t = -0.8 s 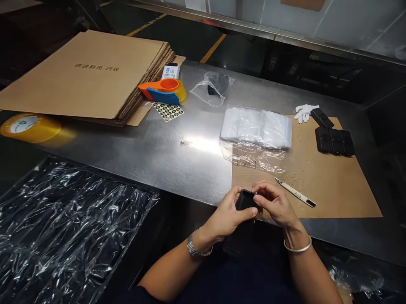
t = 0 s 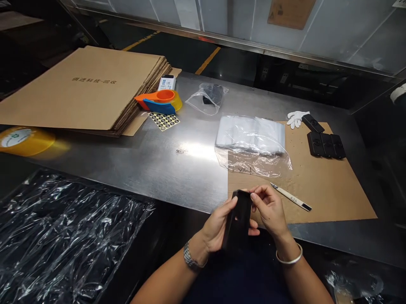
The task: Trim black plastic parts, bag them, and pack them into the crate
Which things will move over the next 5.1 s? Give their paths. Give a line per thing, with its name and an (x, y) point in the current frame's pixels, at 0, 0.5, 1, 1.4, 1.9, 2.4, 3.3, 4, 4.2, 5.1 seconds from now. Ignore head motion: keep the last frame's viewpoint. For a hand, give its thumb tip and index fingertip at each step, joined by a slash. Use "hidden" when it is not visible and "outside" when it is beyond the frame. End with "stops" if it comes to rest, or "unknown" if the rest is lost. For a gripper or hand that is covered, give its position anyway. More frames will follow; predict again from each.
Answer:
black plastic shell: (237, 222) (224, 202) (223, 199) (223, 196) (219, 196) (219, 196) (216, 195) (211, 194) (205, 196) (200, 201)
utility knife: (292, 198) (292, 198) (293, 199) (280, 218) (244, 245) (242, 245) (242, 243) (242, 239) (241, 237) (238, 234)
left hand: (238, 196)/(251, 203) (213, 182)/(233, 188) (210, 179)/(229, 177) (207, 178)/(229, 180) (200, 177)/(228, 183) (200, 179)/(228, 183) (196, 182)/(216, 170) (187, 185)/(208, 171) (177, 191)/(197, 172) (164, 213)/(189, 179)
right hand: (254, 193)/(257, 195) (257, 207)/(254, 200) (291, 196)/(290, 192) (273, 215)/(267, 203) (238, 237)/(237, 255) (236, 237)/(237, 255) (236, 236)/(237, 254) (237, 235)/(233, 245) (243, 239)/(234, 223) (248, 243)/(236, 222)

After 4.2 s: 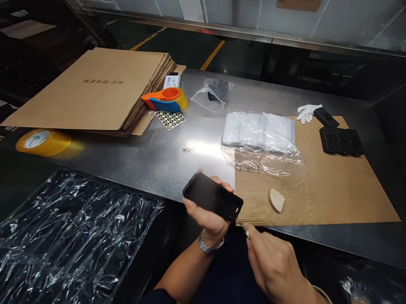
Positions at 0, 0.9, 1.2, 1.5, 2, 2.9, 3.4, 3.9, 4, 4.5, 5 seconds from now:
black plastic shell: (213, 198) (209, 204) (213, 196) (220, 195) (222, 196) (228, 198) (231, 197) (233, 197) (241, 200) (253, 212) (257, 224)
utility knife: (252, 241) (249, 239) (257, 237) (271, 225) (265, 230) (270, 229) (266, 229) (271, 257) (279, 234) (262, 230) (276, 211)
left hand: (185, 193)/(205, 172) (172, 216)/(197, 180) (185, 200)/(205, 174) (196, 179)/(218, 170) (201, 179)/(221, 168) (210, 175)/(235, 182) unknown
right hand: (253, 242)/(244, 225) (259, 247)/(246, 224) (265, 239)/(249, 216) (273, 225)/(259, 205) (262, 232)/(256, 214) (266, 229)/(261, 226) (262, 229)/(266, 238) (260, 236)/(257, 254) (262, 234)/(264, 243) (248, 237)/(262, 240) (256, 221)/(262, 201)

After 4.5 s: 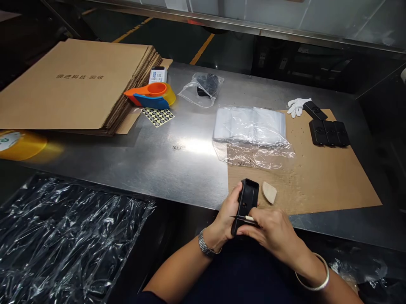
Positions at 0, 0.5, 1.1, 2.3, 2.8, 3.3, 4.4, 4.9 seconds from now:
black plastic shell: (246, 205) (251, 217) (253, 230) (240, 209) (247, 208) (252, 222) (248, 212) (250, 213)
utility knife: (252, 220) (266, 202) (277, 201) (263, 219) (265, 202) (268, 199) (267, 211) (264, 212)
left hand: (241, 182)/(253, 198) (250, 189)/(263, 207) (250, 199)/(266, 229) (222, 193)/(244, 197) (241, 205)/(249, 199) unknown
right hand: (239, 229)/(255, 231) (248, 214)/(254, 194) (262, 203)/(268, 215) (251, 214)/(263, 228) (251, 194)/(263, 211) (256, 197)/(255, 192) (267, 212)/(259, 212) (263, 214)/(261, 220)

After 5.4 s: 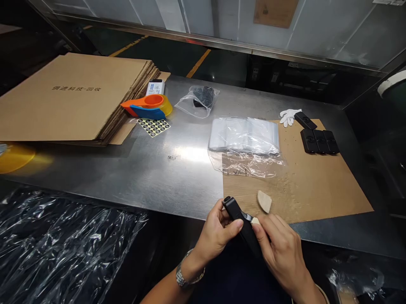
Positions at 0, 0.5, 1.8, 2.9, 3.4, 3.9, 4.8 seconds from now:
black plastic shell: (242, 226) (242, 226) (243, 216) (238, 208) stops
utility knife: (258, 223) (259, 221) (288, 204) hidden (303, 198) stops
small clear plastic bag: hidden hidden hidden hidden (254, 157) (253, 169) (240, 185)
left hand: (244, 220)/(239, 205) (244, 222)/(238, 205) (236, 207)/(230, 194) (244, 200)/(251, 203) (254, 147)/(256, 147) (244, 155)/(244, 160) (231, 172)/(224, 161)
right hand: (257, 225)/(254, 230) (258, 221)/(254, 227) (282, 197)/(279, 195) unknown

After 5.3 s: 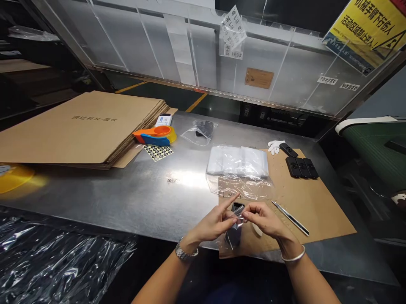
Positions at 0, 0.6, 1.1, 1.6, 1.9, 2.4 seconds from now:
small clear plastic bag: (231, 233) (235, 216) (234, 212) (217, 206) (213, 202) (218, 212)
left hand: (239, 220)/(238, 192) (229, 206)/(227, 202) (228, 212)/(227, 215) (211, 205)/(217, 203) (215, 207)/(217, 209) (222, 222)/(226, 217)
right hand: (241, 213)/(240, 220) (240, 214)/(247, 221) (244, 205)/(243, 215) (239, 222)/(242, 221) (244, 231)/(243, 240) (240, 230)/(239, 234)

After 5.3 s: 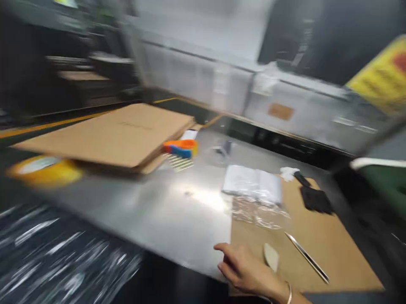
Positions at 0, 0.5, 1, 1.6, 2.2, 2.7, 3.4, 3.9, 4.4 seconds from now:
beige wedge-shaped pad: (271, 257) (271, 257) (271, 257) (284, 265) (275, 261) (269, 265) (256, 274) (267, 280) (285, 249)
black plastic shell: hidden outside (295, 223) (257, 265) (259, 278) (245, 252) (243, 259) (238, 259) (259, 266)
right hand: (223, 266)/(214, 250) outside (300, 238)/(301, 215) (282, 274)/(282, 249) (276, 273)/(269, 247) (273, 272)/(266, 255) (258, 295)/(250, 268) (265, 293)/(264, 270) (302, 248)/(302, 245)

